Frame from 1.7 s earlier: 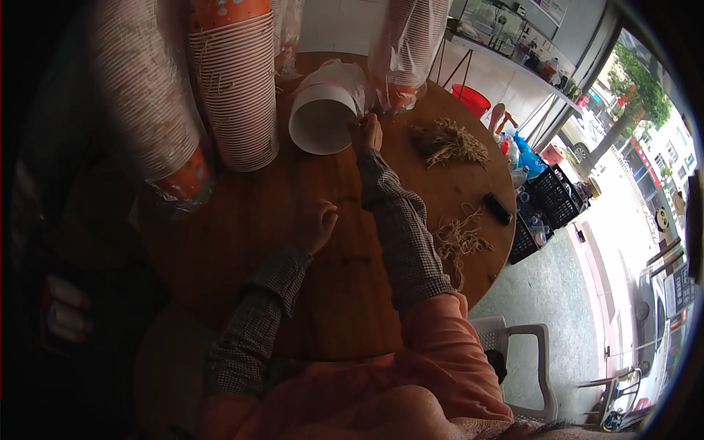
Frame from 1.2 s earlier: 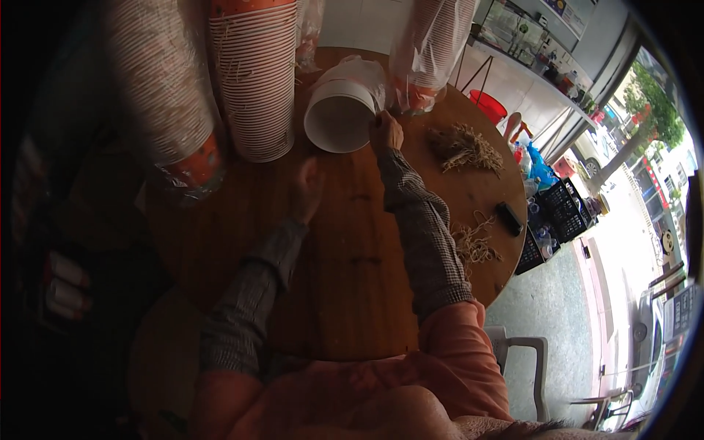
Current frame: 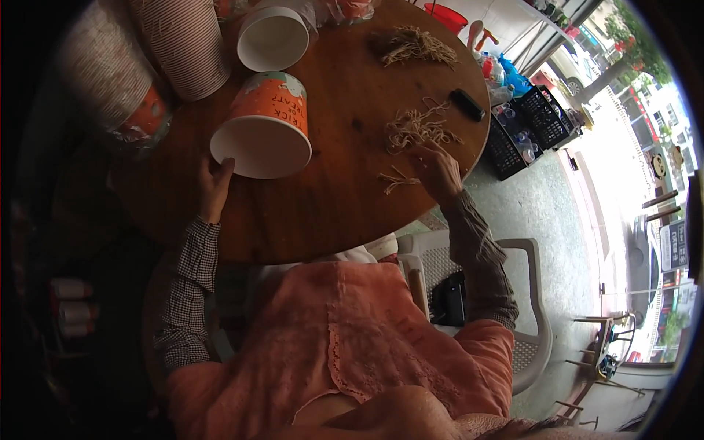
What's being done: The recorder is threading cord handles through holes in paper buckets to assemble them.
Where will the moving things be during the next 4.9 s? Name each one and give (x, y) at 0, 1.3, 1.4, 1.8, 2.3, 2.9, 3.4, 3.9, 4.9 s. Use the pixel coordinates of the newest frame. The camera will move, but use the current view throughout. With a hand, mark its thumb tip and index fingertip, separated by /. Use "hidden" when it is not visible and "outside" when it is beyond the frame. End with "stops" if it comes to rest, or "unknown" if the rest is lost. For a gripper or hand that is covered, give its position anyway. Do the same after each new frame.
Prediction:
orange paper bucket: (264, 126) (251, 141) stops
single twine cord: (405, 176) (376, 177) (373, 179) (354, 172) (359, 176) (348, 192) (363, 186) (341, 186) (359, 166)
small loose bunch of twine cords: (418, 130) (418, 130) (418, 130) (418, 130) (418, 130) (418, 130) (418, 130) (447, 123) (443, 115)
left hand: (228, 159)/(221, 149) (340, 175)/(343, 193) (343, 177)/(347, 197) (329, 185)/(328, 193) (307, 198)/(302, 207) (295, 213)/(295, 208) (304, 205)/(300, 210) (267, 223)/(267, 227) (294, 189)/(289, 184)
right hand: (413, 160)/(412, 155) (365, 193)/(363, 187) (363, 195)/(361, 191) (373, 162)/(369, 153) (326, 206)/(321, 193) (318, 218)/(321, 214) (331, 202)/(333, 197) (404, 137)/(400, 127) (311, 190)/(312, 186)

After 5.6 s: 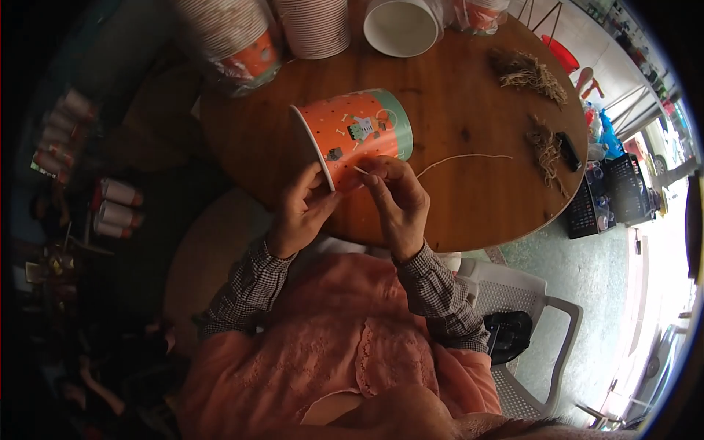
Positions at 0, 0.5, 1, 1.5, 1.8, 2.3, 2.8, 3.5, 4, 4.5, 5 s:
orange paper bucket: (354, 134) (342, 175) (337, 160) (302, 175) (329, 172) (330, 178) (330, 181) (330, 185) (319, 197) (350, 240) (350, 240)
single twine cord: (431, 165) (415, 202) (416, 200) (404, 224) (408, 216) (409, 215) (400, 216) (406, 211) (375, 223) (387, 211) (387, 206)
left hand: (343, 186)/(342, 168) (330, 214)/(330, 194) (322, 206)/(323, 181) (312, 193)/(317, 185) (331, 194)/(333, 187) (332, 189)/(336, 181) (331, 177)/(339, 167) (333, 172)/(343, 160) (341, 166)/(338, 165) (355, 136)/(356, 131) (386, 143)/(390, 131)
right hand: (373, 178)/(374, 175) (348, 218)/(354, 213) (347, 225)/(349, 215) (339, 239)/(328, 221) (359, 240)/(349, 228) (362, 233)/(359, 226) (354, 226)/(350, 221) (358, 179)/(360, 171) (378, 180)/(383, 168) (371, 141)/(369, 138) (395, 132)/(393, 129)

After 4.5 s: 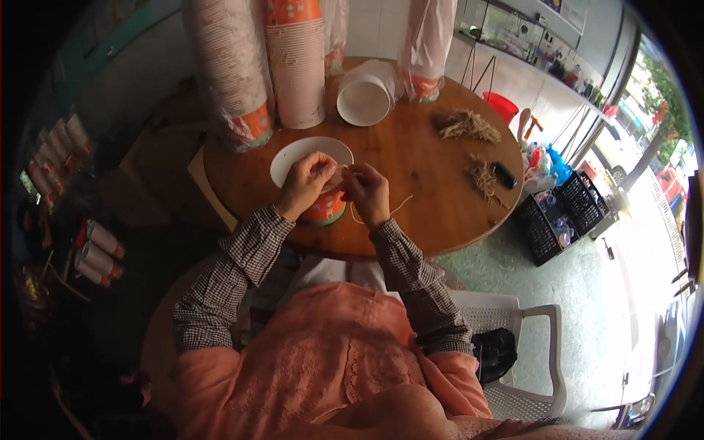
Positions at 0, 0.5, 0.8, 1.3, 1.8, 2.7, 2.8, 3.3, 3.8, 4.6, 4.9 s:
orange paper bucket: (315, 179) (315, 179) (315, 179) (315, 179) (315, 179) (315, 179) (315, 179) (315, 179) (315, 179) (315, 179) (338, 182)
single twine cord: (361, 220) (359, 219) (381, 208) (379, 205) (368, 217) (371, 219) (370, 219) (371, 212) (373, 213) stops
left hand: (337, 166)/(337, 164) (357, 174)/(359, 167) (360, 159)/(362, 162) (373, 175)/(376, 180) (372, 171)/(376, 176) (362, 182)/(364, 179) (361, 182)/(362, 179) (365, 175)/(369, 177) (368, 175)/(370, 176) (369, 178)/(372, 175) (366, 170)/(374, 172)
right hand: (347, 170)/(346, 170) (363, 162)/(361, 162) (390, 184)/(391, 173) (391, 162)/(390, 154) (383, 177)/(384, 169) (393, 176)/(399, 175) (386, 185)/(391, 182) (371, 174)/(375, 172) (376, 182)/(377, 179) (384, 183)/(384, 179) (381, 180)/(382, 173)

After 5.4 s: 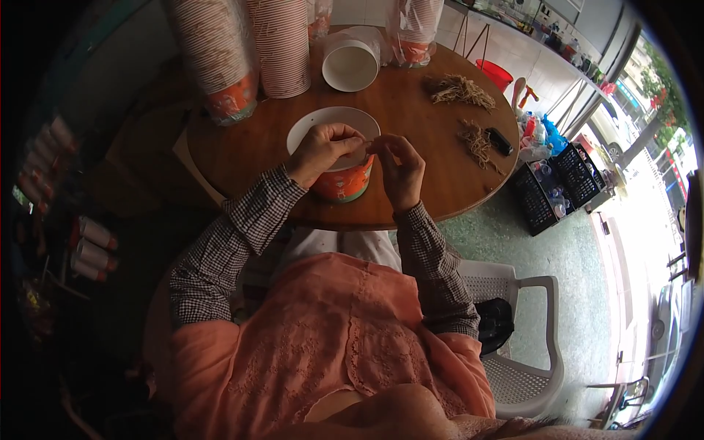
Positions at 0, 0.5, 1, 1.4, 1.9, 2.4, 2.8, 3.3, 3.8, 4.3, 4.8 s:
orange paper bucket: (336, 154) (336, 154) (337, 146) (337, 149) (318, 145) (318, 145) (318, 145) (318, 145) (318, 145) (318, 145) (292, 160)
single twine cord: (372, 156) (375, 149) (379, 147) (347, 168) (308, 175) (330, 194) (303, 202) (320, 211) (317, 202) (325, 163) (304, 134)
left hand: (362, 141)/(365, 141) (354, 143)/(354, 137) (376, 154)/(372, 154) (342, 164)/(345, 158) (334, 236)/(342, 225) (332, 246)/(330, 241) (327, 241)/(326, 236) (281, 163)/(289, 149) (289, 178)/(299, 171) (381, 168)/(384, 140) (258, 174)/(268, 172)
right hand: (378, 147)/(378, 141) (390, 146)/(389, 145) (390, 138)/(391, 129) (433, 116)/(427, 104) (359, 203)/(350, 197) (382, 230)/(379, 218) (352, 250)/(347, 240) (355, 238)/(353, 240) (375, 214)/(368, 218) (471, 71)/(460, 66) (419, 137)/(411, 131)

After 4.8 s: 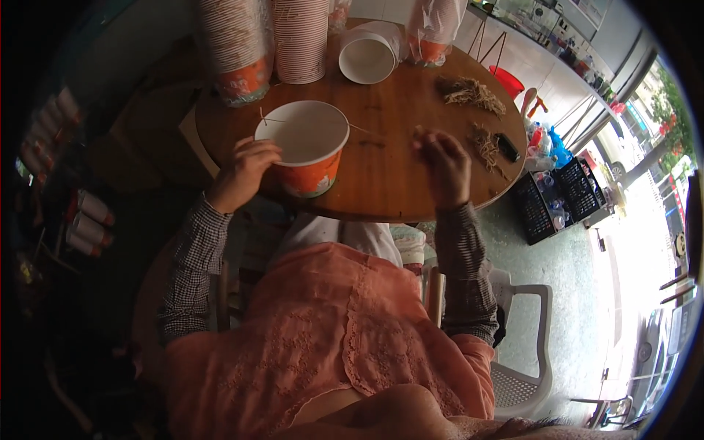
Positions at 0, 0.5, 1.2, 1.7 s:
single twine cord: (319, 122) (321, 129) (325, 135) (325, 134)
left hand: (268, 158)/(278, 157) (330, 161)/(325, 141) (327, 162)/(333, 149) (327, 162)/(329, 153)
right hand: (434, 136)/(427, 130) (361, 160)/(355, 161) (343, 164)/(339, 165) (339, 163)/(337, 164)

